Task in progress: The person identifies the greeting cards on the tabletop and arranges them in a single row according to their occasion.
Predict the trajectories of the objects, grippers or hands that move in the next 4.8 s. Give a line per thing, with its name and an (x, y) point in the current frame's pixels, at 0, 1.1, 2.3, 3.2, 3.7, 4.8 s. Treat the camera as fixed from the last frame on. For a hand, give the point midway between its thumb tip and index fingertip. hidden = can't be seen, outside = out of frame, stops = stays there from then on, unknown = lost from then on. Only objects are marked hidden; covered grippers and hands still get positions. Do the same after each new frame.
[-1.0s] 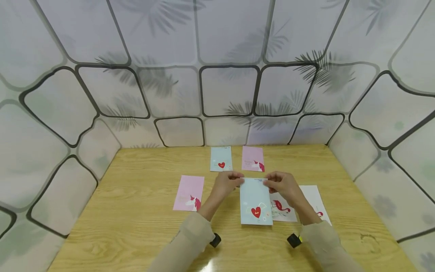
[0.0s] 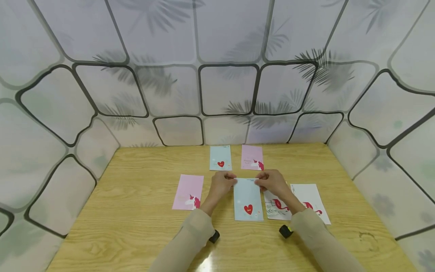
left hand: (236, 179) (236, 180) (236, 182) (231, 177) (214, 160) (207, 150)
right hand: (256, 181) (256, 182) (256, 183) (257, 177) (252, 165) (234, 146)

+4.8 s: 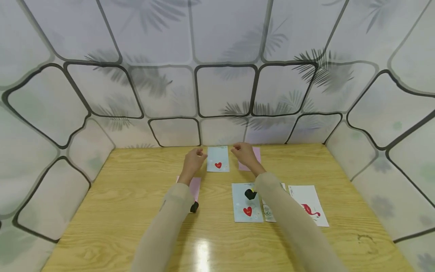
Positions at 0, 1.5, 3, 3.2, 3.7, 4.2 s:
light blue card with red heart: (218, 159) (217, 159) (221, 156) (221, 157) (219, 166) (219, 176)
left hand: (205, 152) (209, 159) (209, 148) (210, 148) (209, 147) (210, 153)
right hand: (232, 147) (224, 153) (232, 142) (232, 143) (231, 150) (231, 156)

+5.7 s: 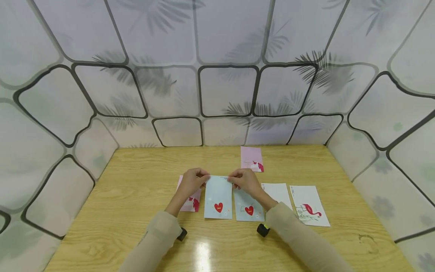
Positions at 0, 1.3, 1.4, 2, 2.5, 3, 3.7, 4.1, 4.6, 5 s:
left hand: (209, 177) (209, 181) (209, 182) (209, 183) (208, 183) (207, 180) (187, 168) (178, 166) (176, 170) (181, 175)
right hand: (227, 179) (227, 183) (227, 183) (227, 184) (227, 183) (228, 180) (226, 168) (213, 166) (200, 173) (199, 179)

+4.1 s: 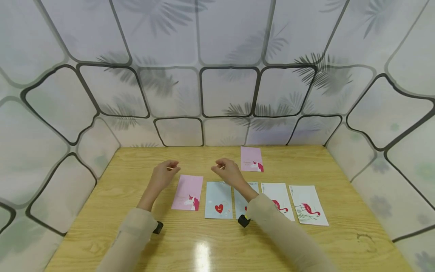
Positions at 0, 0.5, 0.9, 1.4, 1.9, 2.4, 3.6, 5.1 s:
pink unicorn card: (188, 193) (188, 193) (188, 193) (187, 193) (188, 192) (184, 188) (179, 197) (191, 197)
left hand: (179, 165) (177, 170) (182, 175) (184, 178) (182, 178) (178, 170) (172, 176) (183, 178)
right hand: (214, 165) (201, 173) (199, 179) (199, 180) (199, 180) (197, 174) (192, 177) (202, 180)

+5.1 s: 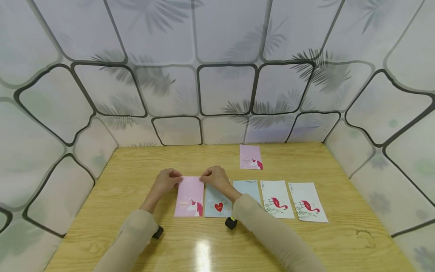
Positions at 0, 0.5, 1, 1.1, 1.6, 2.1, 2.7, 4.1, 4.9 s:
left hand: (182, 178) (181, 179) (182, 179) (182, 179) (182, 179) (182, 179) (179, 175) (226, 150) (240, 160)
right hand: (201, 179) (201, 179) (200, 179) (200, 179) (201, 180) (201, 180) (203, 170) (261, 153) (262, 160)

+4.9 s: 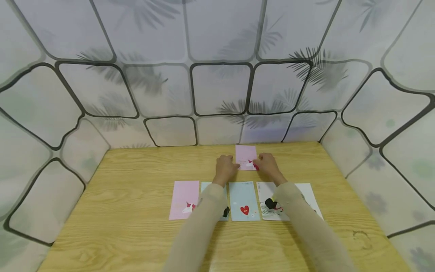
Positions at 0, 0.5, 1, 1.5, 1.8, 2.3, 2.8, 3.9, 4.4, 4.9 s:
pink unicorn card: (247, 157) (247, 157) (246, 158) (245, 155) (244, 155) (242, 157) (237, 163) (229, 174) (219, 174) (203, 177)
left hand: (236, 161) (237, 161) (237, 162) (236, 162) (234, 158) (231, 156) (225, 151) (220, 154) (209, 155) (193, 156)
right hand: (258, 161) (256, 163) (257, 159) (254, 155) (253, 154) (251, 157) (246, 163) (241, 156) (231, 155) (215, 158)

